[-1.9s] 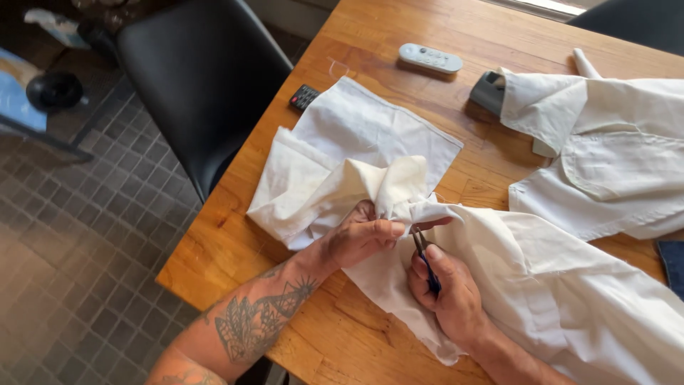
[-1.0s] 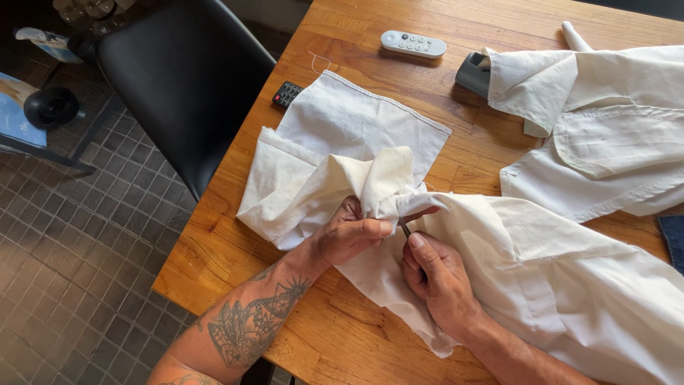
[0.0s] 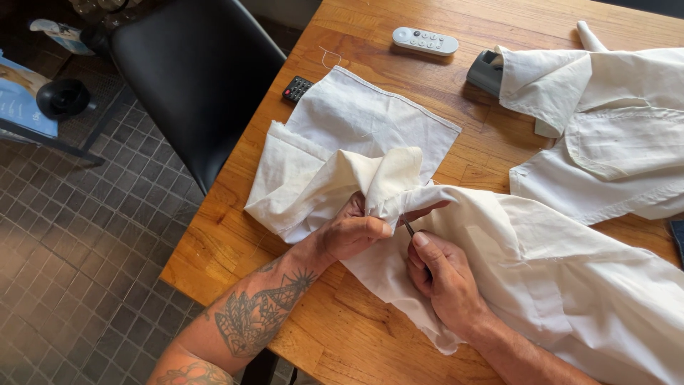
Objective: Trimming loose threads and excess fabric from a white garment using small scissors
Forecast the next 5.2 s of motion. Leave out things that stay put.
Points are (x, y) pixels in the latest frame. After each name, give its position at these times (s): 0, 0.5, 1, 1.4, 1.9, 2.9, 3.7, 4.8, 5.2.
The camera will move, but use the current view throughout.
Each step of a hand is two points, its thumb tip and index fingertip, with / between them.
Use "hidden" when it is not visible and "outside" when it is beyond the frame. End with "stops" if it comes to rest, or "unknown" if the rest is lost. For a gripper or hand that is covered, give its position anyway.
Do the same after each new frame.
white garment: (478, 220) (478, 221) (478, 218) (480, 218) (480, 217) (475, 179) (463, 188) (468, 188) (472, 197)
small blue-handled scissors: (415, 238) (412, 240) (414, 239) (414, 241) (426, 251) hidden (516, 220) (511, 218) (474, 221)
left hand: (388, 231)/(371, 225) (387, 236)/(370, 236) (385, 242)/(370, 238) (381, 243)/(369, 233) (384, 242)/(370, 235) (389, 223)/(414, 209) (404, 206)/(425, 228) (403, 194)/(418, 225) (398, 186)/(408, 227)
right hand: (418, 237)/(428, 271) (417, 236)/(427, 272) (419, 237)/(427, 272) (418, 238)/(428, 272) (435, 239)/(423, 270) (475, 210)/(491, 165) (486, 198)/(504, 238) (499, 196)/(478, 234) (448, 232)/(447, 223)

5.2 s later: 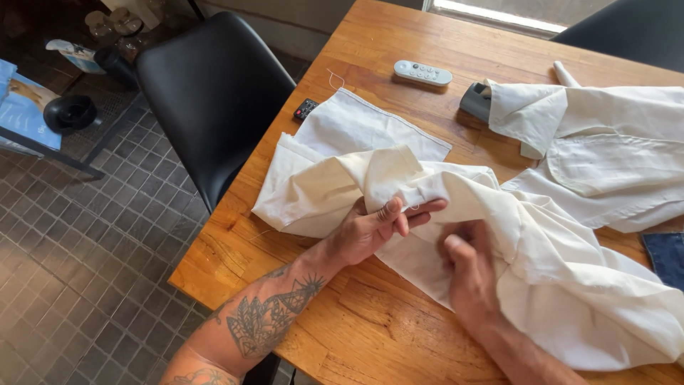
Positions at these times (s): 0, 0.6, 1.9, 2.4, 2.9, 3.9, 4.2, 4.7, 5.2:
white garment: (470, 203) (474, 208) (477, 214) stops
small blue-handled scissors: (471, 229) (424, 233) (424, 235) (427, 244) (421, 230) (417, 232) stops
left hand: (405, 193)/(413, 230) (414, 204)/(410, 237) (418, 214)/(412, 246) (412, 216)/(403, 248) (413, 222)/(398, 252) (410, 226)/(391, 252) (407, 229)/(389, 252) (407, 234)/(388, 258) (407, 242)/(391, 263)
right hand: (448, 239)/(446, 232) (431, 234)/(411, 236) (427, 230)/(413, 253) (428, 231)/(412, 251) (426, 231)/(412, 253) (422, 234)/(408, 256) stops

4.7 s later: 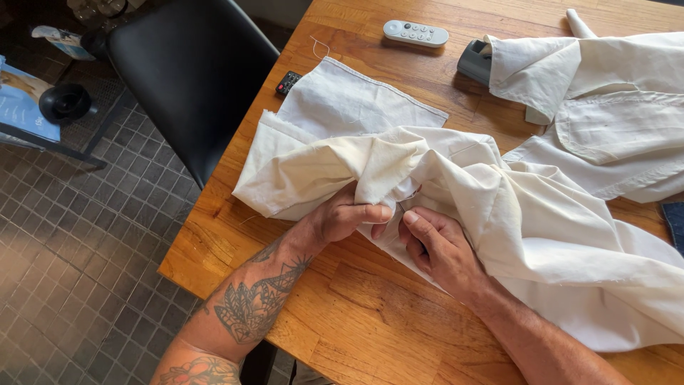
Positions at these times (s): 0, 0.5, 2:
white garment: (467, 192) (469, 195) (466, 168)
small blue-handled scissors: (404, 212) (405, 215) (434, 222)
left hand: (393, 216)/(374, 242) (393, 224)/(378, 247) (391, 241)/(377, 254)
right hand: (411, 216)/(398, 238) (411, 215)/(398, 239) (407, 210)/(400, 185)

